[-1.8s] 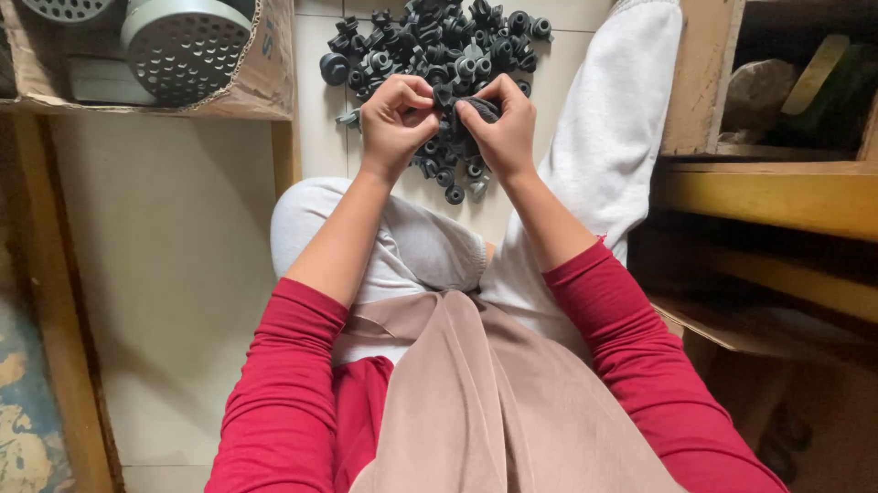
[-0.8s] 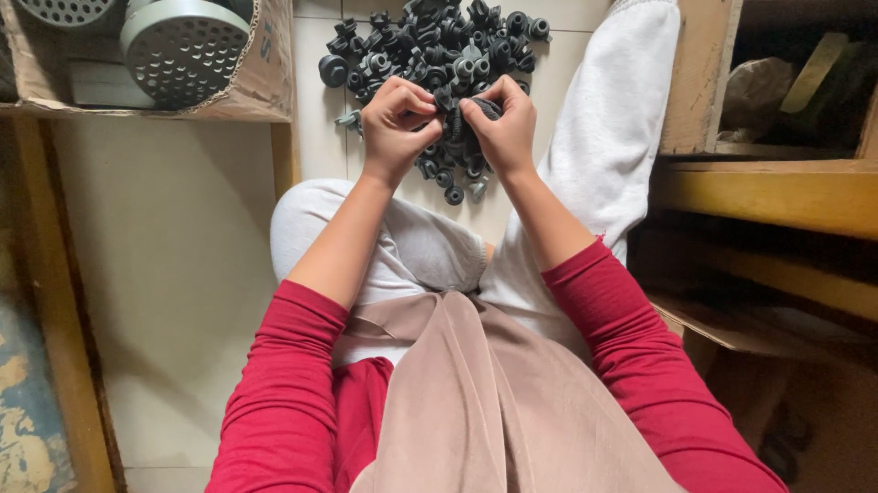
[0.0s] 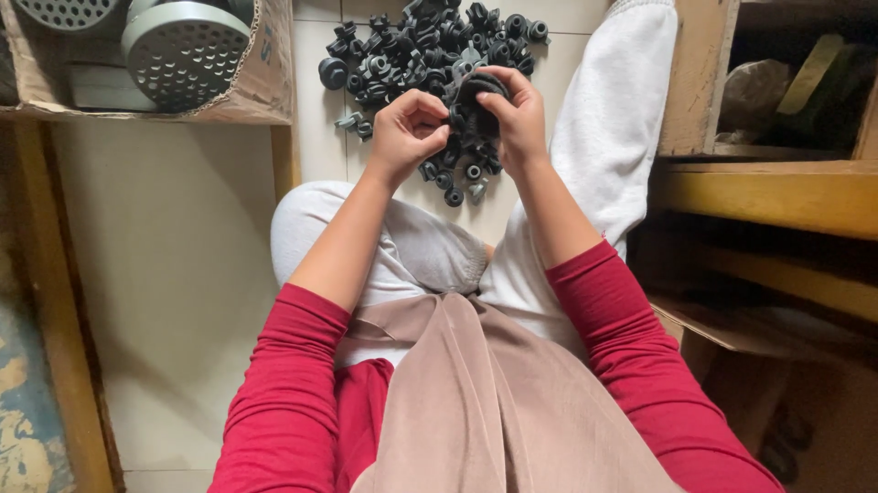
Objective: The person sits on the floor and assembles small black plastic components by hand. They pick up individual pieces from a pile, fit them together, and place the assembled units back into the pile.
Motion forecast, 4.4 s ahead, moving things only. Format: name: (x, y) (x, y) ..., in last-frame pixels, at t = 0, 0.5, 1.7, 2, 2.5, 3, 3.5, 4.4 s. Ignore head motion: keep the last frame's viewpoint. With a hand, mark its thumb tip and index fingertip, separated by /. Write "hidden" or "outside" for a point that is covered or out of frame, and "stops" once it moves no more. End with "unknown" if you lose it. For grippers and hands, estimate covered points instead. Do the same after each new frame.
dark gray cloth: (480, 99) (469, 105) (467, 112) (467, 114) (476, 119) (477, 119) (478, 119) (475, 139)
small black plastic fitting: (454, 118) (443, 102) (438, 104) (437, 101) (445, 106) (447, 109) (448, 112) (456, 108)
left hand: (448, 128)/(444, 117) (440, 109)/(431, 88) (446, 121)/(431, 101) (441, 115)/(430, 92) (448, 121)/(444, 98) (448, 121)/(448, 98) (440, 115)/(448, 105) (448, 123)/(452, 96)
right hand: (478, 96)/(478, 73) (447, 114)/(457, 86) (463, 107)/(462, 90) (461, 103)/(454, 86) (463, 105)/(455, 101) (461, 106)/(454, 106) (465, 107)/(455, 105) (467, 107)/(465, 108)

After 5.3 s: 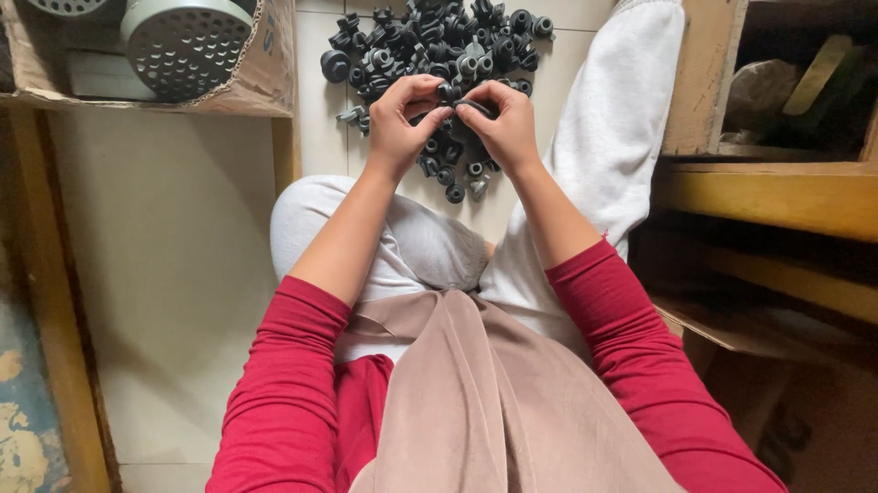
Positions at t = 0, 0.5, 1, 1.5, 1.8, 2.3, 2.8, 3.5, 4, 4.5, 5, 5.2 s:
left hand: (449, 109)/(439, 84) (449, 112)/(439, 90) (447, 108)/(437, 91) (435, 101)/(432, 96) (436, 103)/(436, 108) (443, 106)/(434, 115) (443, 106)/(431, 115) (443, 111)/(437, 108) (445, 119)/(448, 99) (446, 118)/(447, 93) (440, 106)/(435, 83) (442, 109)/(433, 90)

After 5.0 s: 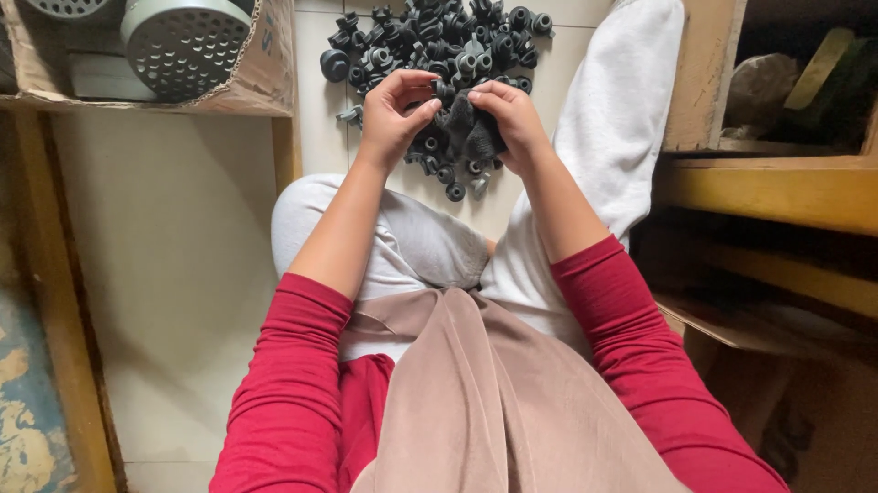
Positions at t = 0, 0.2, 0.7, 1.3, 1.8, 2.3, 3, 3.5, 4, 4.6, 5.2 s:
dark gray cloth: (473, 129) (472, 116) (467, 118) (456, 123) (469, 130) (470, 114) (471, 151) (476, 143) (504, 99) (498, 95) (498, 107)
small black plastic fitting: (443, 92) (443, 94) (434, 96) (436, 102) (453, 104) (446, 93) (456, 113) (425, 96) outside hidden hidden
left hand: (440, 102)/(435, 79) (442, 105)/(433, 86) (428, 90)/(426, 95) (428, 96)/(427, 96) (451, 123)/(448, 103) (442, 110)/(437, 83) (456, 125)/(457, 104) (434, 107)/(424, 85) outside (405, 47)/(394, 18) (372, 123)/(373, 111)
right hand: (469, 97)/(470, 100) (455, 102)/(463, 101) (468, 88)/(470, 86) (441, 112)/(441, 96) (460, 103)/(465, 93) (470, 88)/(466, 78) (463, 115)/(469, 120) (477, 100)/(474, 102) (511, 86)/(512, 82) (523, 57)/(517, 61) (492, 106)/(500, 91)

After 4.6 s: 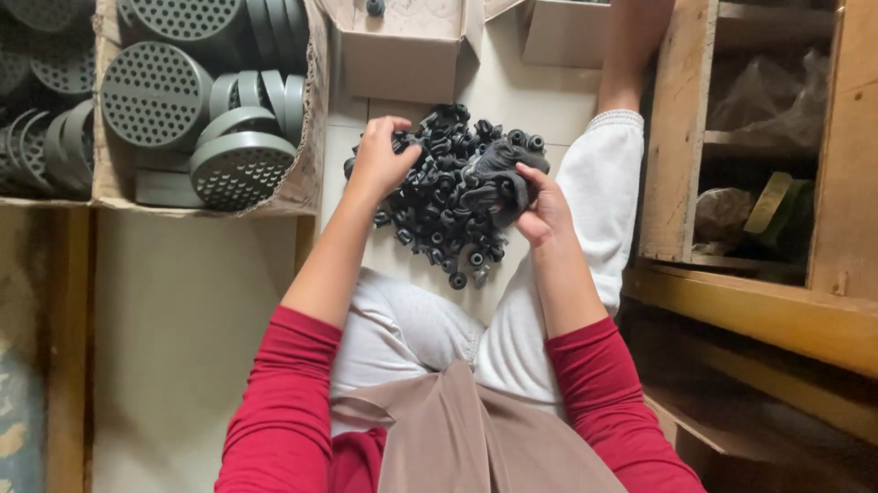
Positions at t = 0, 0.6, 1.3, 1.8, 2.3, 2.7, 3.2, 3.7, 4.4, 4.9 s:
dark gray cloth: (497, 192) (497, 201) (500, 205) (476, 222) (469, 221) (468, 220) (480, 218) (469, 218) (463, 213) (476, 220)
gray-green plastic fitting: hidden hidden (395, 195) (461, 208) (452, 209) (452, 199) (455, 203) (445, 201) (448, 200) (456, 201)
left hand: (418, 151)/(409, 128) (383, 206)/(385, 195) (401, 203)/(388, 181) (463, 220)/(463, 191) (457, 214)/(457, 190) (450, 202)/(455, 188) (448, 200)/(451, 187) (446, 203)/(446, 200) (447, 209)/(448, 192) (451, 208)/(456, 193)
right hand: (519, 163)/(514, 164) (491, 201)/(498, 188) (499, 208)/(508, 188) (482, 205)/(469, 188) (468, 203)/(462, 177) (467, 200)/(458, 179) (472, 200)/(477, 191) (456, 212)/(451, 197) (460, 195)/(460, 189) (470, 199)/(467, 193)

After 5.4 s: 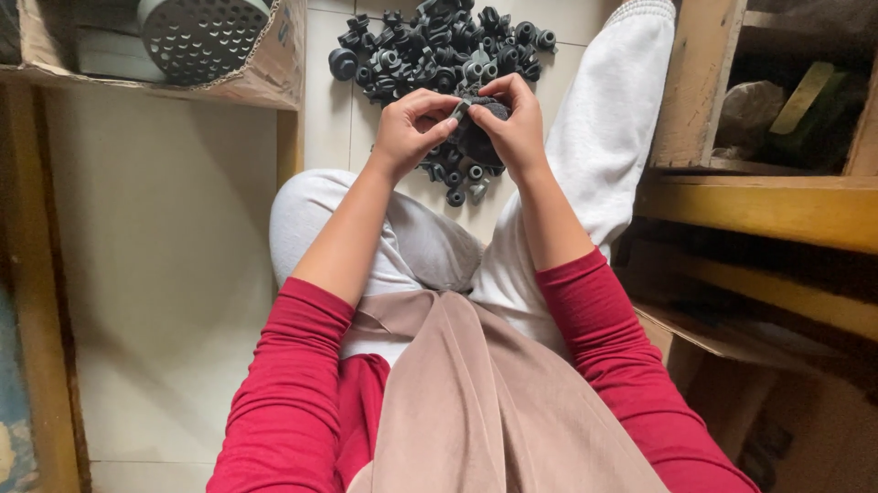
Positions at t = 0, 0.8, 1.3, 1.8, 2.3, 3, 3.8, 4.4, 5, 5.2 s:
left hand: (456, 121)/(461, 104) (448, 115)/(447, 94) (441, 105)/(442, 85) (452, 119)/(454, 99) (453, 128)/(460, 105) (449, 127)/(455, 101) (450, 120)/(449, 114) (455, 119)/(460, 111) (456, 121)/(457, 115) (450, 119)/(452, 113)
right hand: (473, 107)/(484, 98) (476, 98)/(468, 103) (469, 104)/(467, 99) (473, 99)/(476, 93) (472, 117)/(474, 103) (468, 116)/(469, 107) (463, 119)/(466, 111) (469, 111)/(474, 105) (469, 107)/(476, 102) (459, 115)/(467, 111)

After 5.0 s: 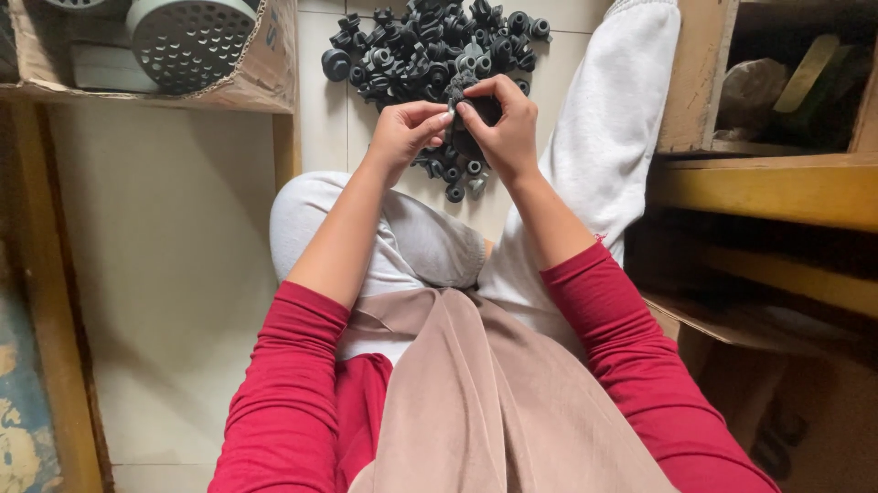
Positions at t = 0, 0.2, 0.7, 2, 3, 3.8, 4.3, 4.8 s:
dark gray cloth: (479, 114) (473, 120) (481, 111) (478, 123) (468, 131) (475, 113) (469, 120) (468, 113)
gray-green plastic fitting: (453, 110) (449, 107) (453, 108) (455, 104) (445, 95) stops
left hand: (450, 118)/(452, 111) (445, 116)/(446, 110) (449, 117)/(451, 108) (449, 119)/(452, 104) (431, 100)/(437, 83) (439, 109)/(439, 110) (427, 104)/(434, 98) (436, 111)/(436, 100)

